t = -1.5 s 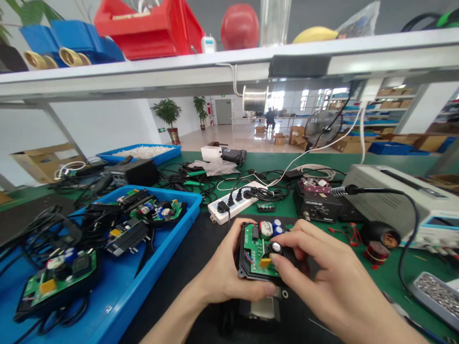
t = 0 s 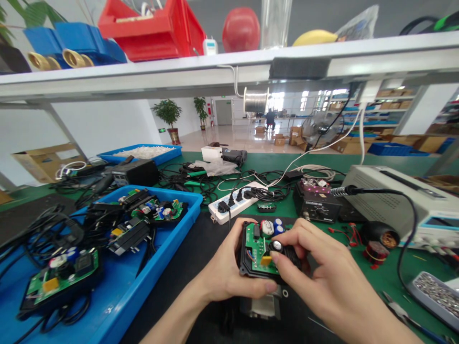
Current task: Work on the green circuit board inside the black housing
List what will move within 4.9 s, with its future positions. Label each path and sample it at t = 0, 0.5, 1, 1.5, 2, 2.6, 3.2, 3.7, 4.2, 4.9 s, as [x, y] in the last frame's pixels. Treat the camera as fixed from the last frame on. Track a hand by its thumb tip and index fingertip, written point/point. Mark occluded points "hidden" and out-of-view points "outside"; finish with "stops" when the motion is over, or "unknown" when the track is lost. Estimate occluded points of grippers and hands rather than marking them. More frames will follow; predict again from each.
black housing with green circuit board and steel valve: [262, 256] [262, 255] [262, 255] [262, 255] [262, 255] [262, 255] [263, 251] [261, 246] stops
left hand: [277, 297]/[266, 231] [277, 296]/[266, 231] [277, 295]/[266, 230] [277, 295]/[266, 231] [276, 295]/[267, 231] [277, 295]/[267, 231] [278, 285]/[266, 226] [277, 273]/[263, 222] [276, 272]/[263, 218] [275, 271]/[262, 222]
right hand: [280, 251]/[278, 255] [281, 250]/[278, 256] [281, 251]/[276, 255] [280, 251]/[278, 255] [280, 249]/[279, 255] [281, 249]/[279, 255] [279, 244]/[278, 249] [274, 236]/[275, 239] [272, 236]/[271, 234] [271, 237]/[269, 235]

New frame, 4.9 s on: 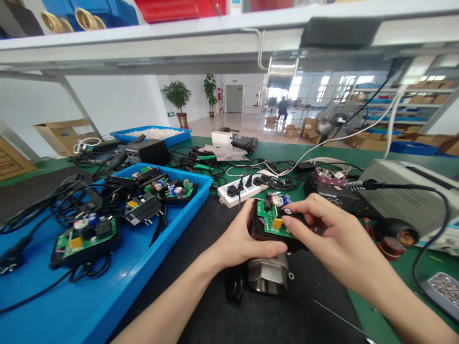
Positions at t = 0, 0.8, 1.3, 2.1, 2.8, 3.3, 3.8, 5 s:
left hand: [289, 251]/[275, 205] [289, 251]/[275, 204] [288, 250]/[275, 204] [288, 250]/[274, 203] [288, 252]/[275, 201] [289, 252]/[276, 203] [289, 251]/[273, 208] [283, 238]/[269, 203]
right hand: [286, 219]/[283, 217] [286, 217]/[284, 217] [286, 218]/[282, 215] [285, 217]/[283, 215] [286, 218]/[284, 215] [286, 220]/[287, 216] [287, 219]/[289, 211] [284, 219]/[284, 207]

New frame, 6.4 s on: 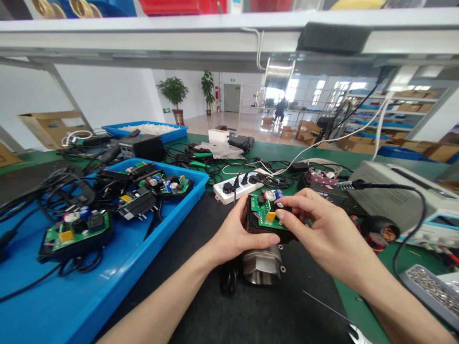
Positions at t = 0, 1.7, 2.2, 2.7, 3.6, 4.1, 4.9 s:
black housing with green circuit board and steel valve: [267, 220] [236, 196] stops
left hand: [282, 240]/[270, 197] [234, 188]/[239, 186] stops
right hand: [279, 211]/[274, 206] [257, 177]/[260, 174] [261, 180]/[265, 176] stops

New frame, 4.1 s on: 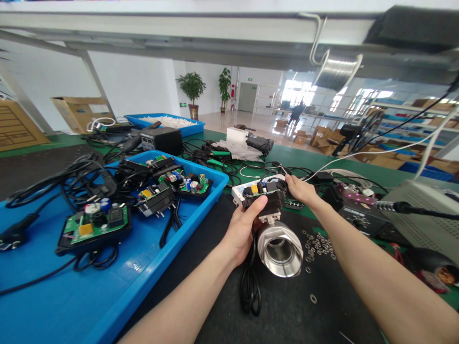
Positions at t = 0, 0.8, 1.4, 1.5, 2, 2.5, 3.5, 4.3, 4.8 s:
black housing with green circuit board and steel valve: [265, 204] [265, 203] [265, 204] [266, 204] [265, 204] [265, 205] [266, 202] [279, 218] [305, 255]
left hand: [267, 197]/[266, 193] [267, 196]/[266, 194] [268, 197]/[267, 196] [267, 197]/[268, 196] [267, 196]/[266, 193] [267, 196]/[267, 194] [270, 196]/[268, 193] [286, 230]/[282, 202] [286, 264]/[289, 226]
right hand: [282, 186]/[286, 182] [282, 186]/[287, 182] [280, 184]/[283, 180] [280, 184]/[283, 179] [284, 186]/[289, 181] [284, 187]/[289, 181] [285, 186]/[290, 182] [290, 250]/[288, 210] [299, 290]/[309, 252]

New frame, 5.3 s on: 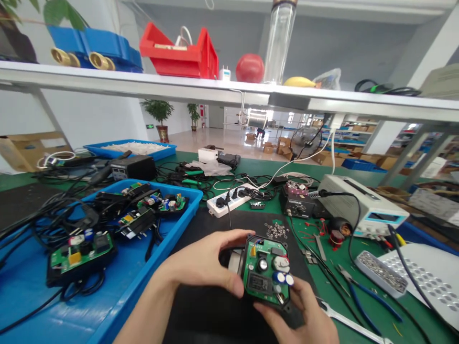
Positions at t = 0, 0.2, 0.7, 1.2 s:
black housing with green circuit board and steel valve: [265, 272] [264, 283] [269, 280] [271, 281]
left hand: [248, 307]/[259, 234] outside/[248, 237] [282, 319]/[242, 249] [281, 317]/[243, 249]
right hand: [261, 307]/[274, 280] [267, 319]/[272, 283] [330, 298]/[323, 291] [317, 288]/[313, 293]

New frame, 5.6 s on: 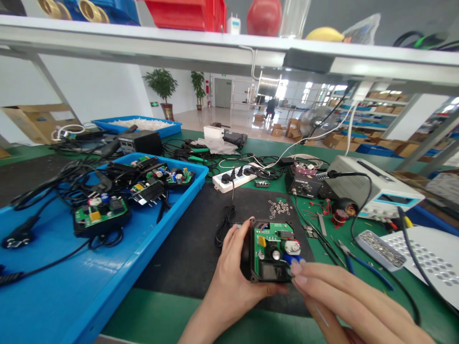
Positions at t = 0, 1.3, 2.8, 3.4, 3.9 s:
black housing with green circuit board and steel valve: [273, 253] [272, 234] stops
thin metal hex key: hidden [298, 222] [293, 212] [283, 213] [289, 210]
left hand: [282, 290]/[249, 221] [281, 266]/[249, 210] [283, 272]/[249, 211] stops

